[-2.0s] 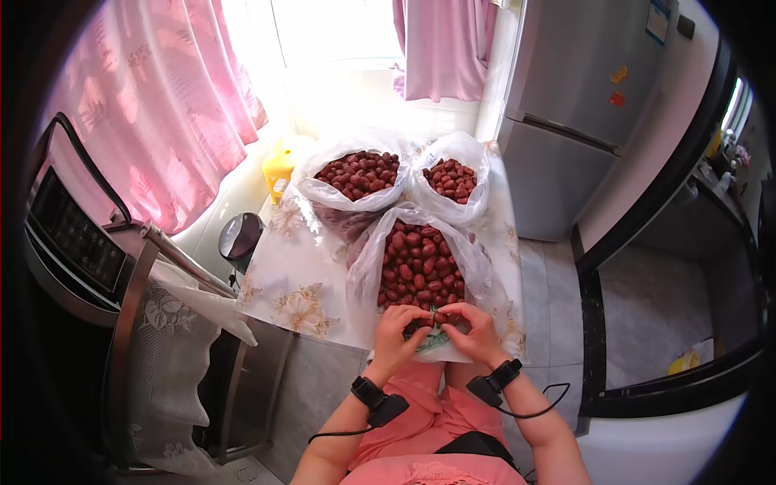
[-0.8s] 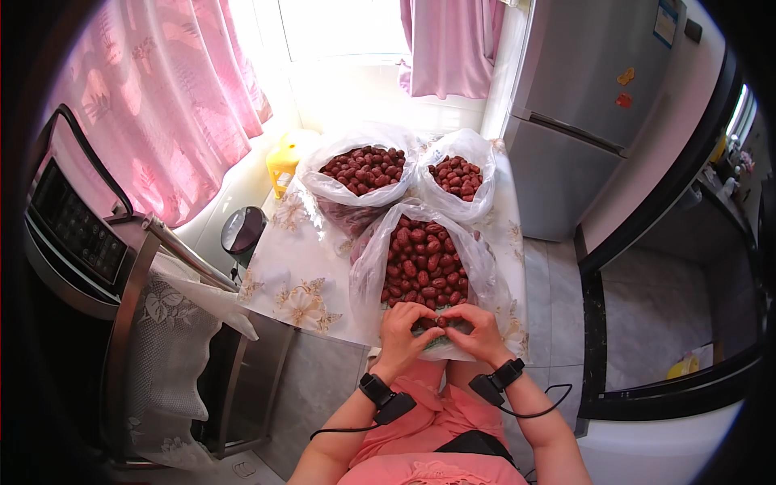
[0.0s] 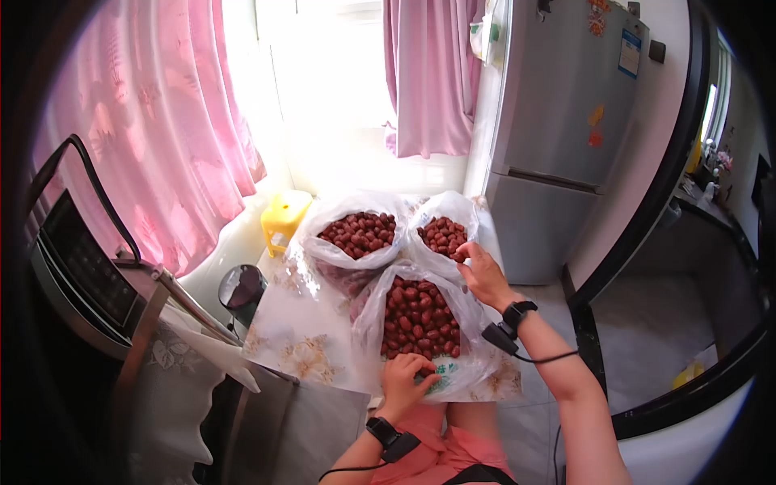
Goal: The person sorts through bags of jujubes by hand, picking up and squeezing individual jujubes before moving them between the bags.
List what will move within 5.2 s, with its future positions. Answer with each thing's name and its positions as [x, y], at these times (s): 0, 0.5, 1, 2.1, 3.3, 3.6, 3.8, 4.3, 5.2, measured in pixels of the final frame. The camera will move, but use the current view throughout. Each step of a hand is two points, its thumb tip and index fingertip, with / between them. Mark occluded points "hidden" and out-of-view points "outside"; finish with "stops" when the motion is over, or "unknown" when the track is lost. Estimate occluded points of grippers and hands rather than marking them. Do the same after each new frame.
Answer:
left hand: [438, 377]/[430, 371] [439, 375]/[431, 369] [440, 375]/[432, 370] [423, 366]/[420, 357] [428, 371]/[427, 364] [421, 367]/[420, 362] [418, 366]/[421, 357] [416, 372]/[417, 359] [423, 376]/[420, 362]
right hand: [458, 265]/[462, 253] [451, 265]/[459, 255] [454, 272]/[452, 256] [460, 360]/[455, 347] [458, 362]/[457, 353] stops

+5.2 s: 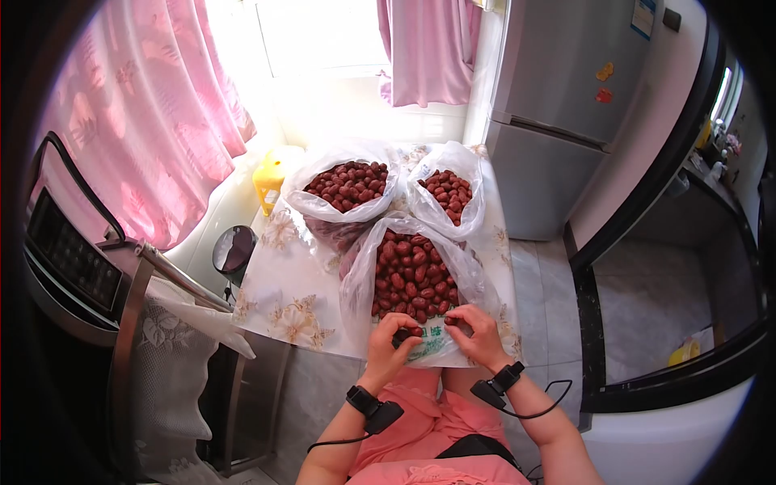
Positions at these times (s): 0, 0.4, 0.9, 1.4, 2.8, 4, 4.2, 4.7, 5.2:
red jujube: [451, 320] [453, 321] [475, 232] [471, 194] hidden hidden hidden hidden hidden
right hand: [450, 328]/[451, 316] [452, 328]/[451, 314] [474, 239]/[476, 226] [467, 200]/[468, 186] [450, 322]/[448, 308] [450, 322]/[457, 311] [452, 321]/[456, 310] [453, 322]/[457, 315] [458, 316]/[454, 304]

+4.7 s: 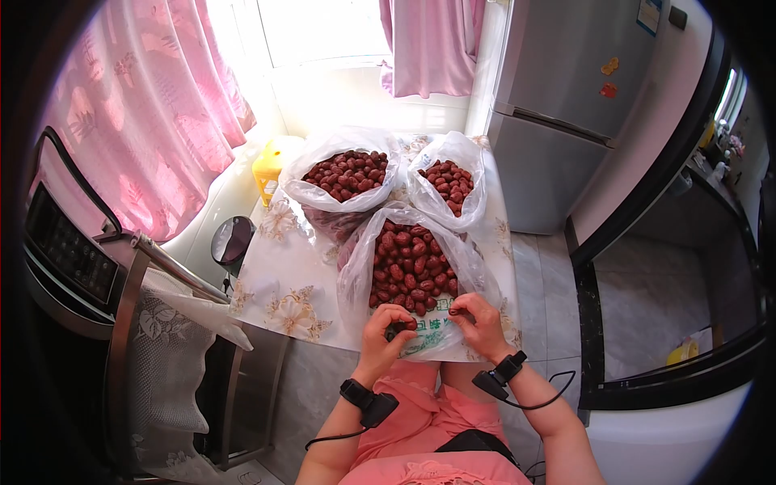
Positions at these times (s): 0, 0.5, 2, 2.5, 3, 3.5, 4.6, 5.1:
red jujube: [455, 312] [455, 304] [466, 187] hidden hidden hidden hidden hidden
left hand: [413, 335]/[408, 321] [404, 327]/[406, 313] [405, 325]/[406, 312] [408, 328]/[408, 313] [409, 322]/[401, 294] [397, 315]/[399, 303] [400, 303]/[408, 302] [398, 310]/[403, 308]
right hand: [452, 315]/[456, 308] [458, 310]/[454, 296] [460, 196]/[465, 183] [435, 315]/[430, 303] [427, 321]/[419, 296] [434, 316]/[436, 297] stops

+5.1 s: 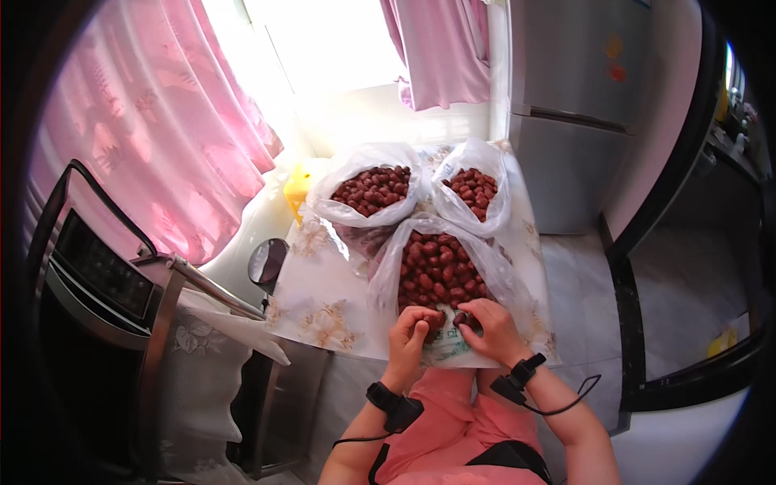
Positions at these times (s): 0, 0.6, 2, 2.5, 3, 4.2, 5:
red jujube: [434, 320] [259, 244] hidden hidden hidden hidden hidden
left hand: [425, 318]/[432, 316] [245, 235]/[264, 236] [425, 339]/[434, 332] [319, 467]/[329, 461] [287, 384]/[298, 369] [411, 287]/[413, 281] [400, 259]/[399, 255]
right hand: [466, 326]/[463, 308] [464, 328]/[462, 307] [468, 320]/[478, 304] [577, 393]/[578, 381] outside [471, 285]/[470, 280] [400, 370]/[401, 349]

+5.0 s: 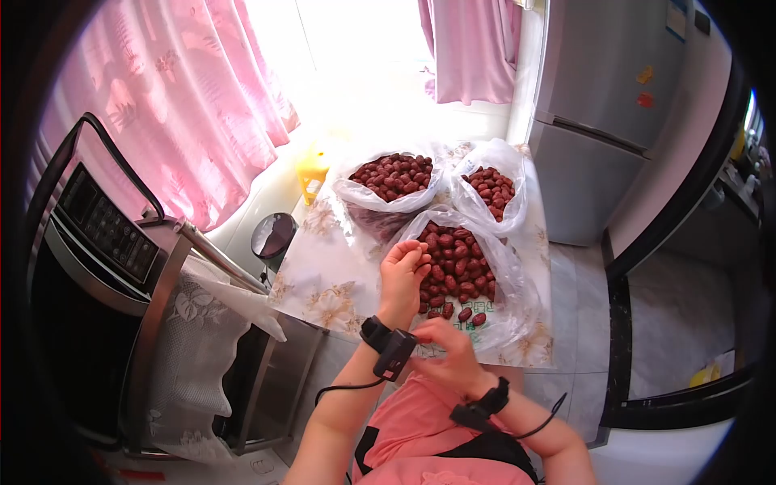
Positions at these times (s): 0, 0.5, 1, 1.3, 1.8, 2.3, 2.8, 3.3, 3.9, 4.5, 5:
plump red jujube: [433, 327] [433, 327] [433, 327] [433, 327] [432, 326] [434, 326] [435, 327] [436, 325] [424, 314] stops
left hand: [418, 247]/[417, 243] [444, 266]/[448, 266] [426, 269]/[430, 270] [424, 294]/[427, 294] [429, 330]/[428, 317] [427, 321]/[426, 314] [431, 332]/[435, 319] [433, 335]/[436, 319] [420, 313]/[425, 312] stops
right hand: [410, 357]/[414, 337] [408, 365]/[420, 350] [443, 344]/[450, 328] [479, 304]/[483, 293] stops

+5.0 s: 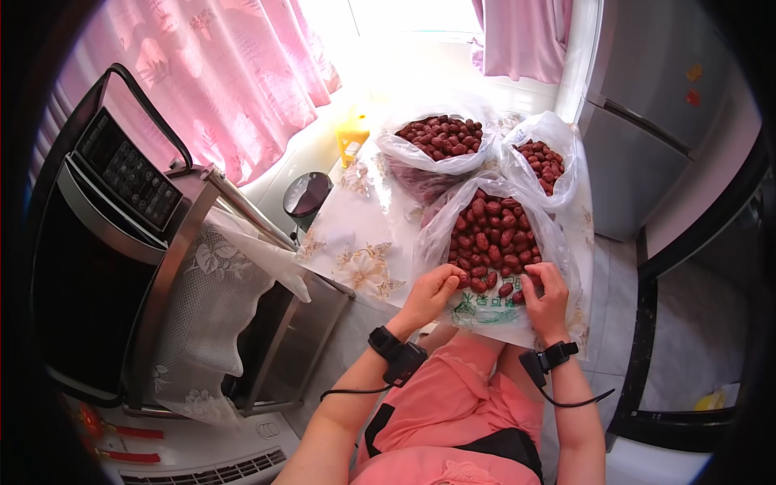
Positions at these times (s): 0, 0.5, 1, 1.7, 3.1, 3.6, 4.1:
plump red jujube: [463, 279] [462, 272] [423, 184] [522, 127] hidden hidden hidden
left hand: [457, 277]/[462, 279] [453, 270]/[461, 272] [420, 185]/[425, 183] [510, 131]/[513, 122] unknown

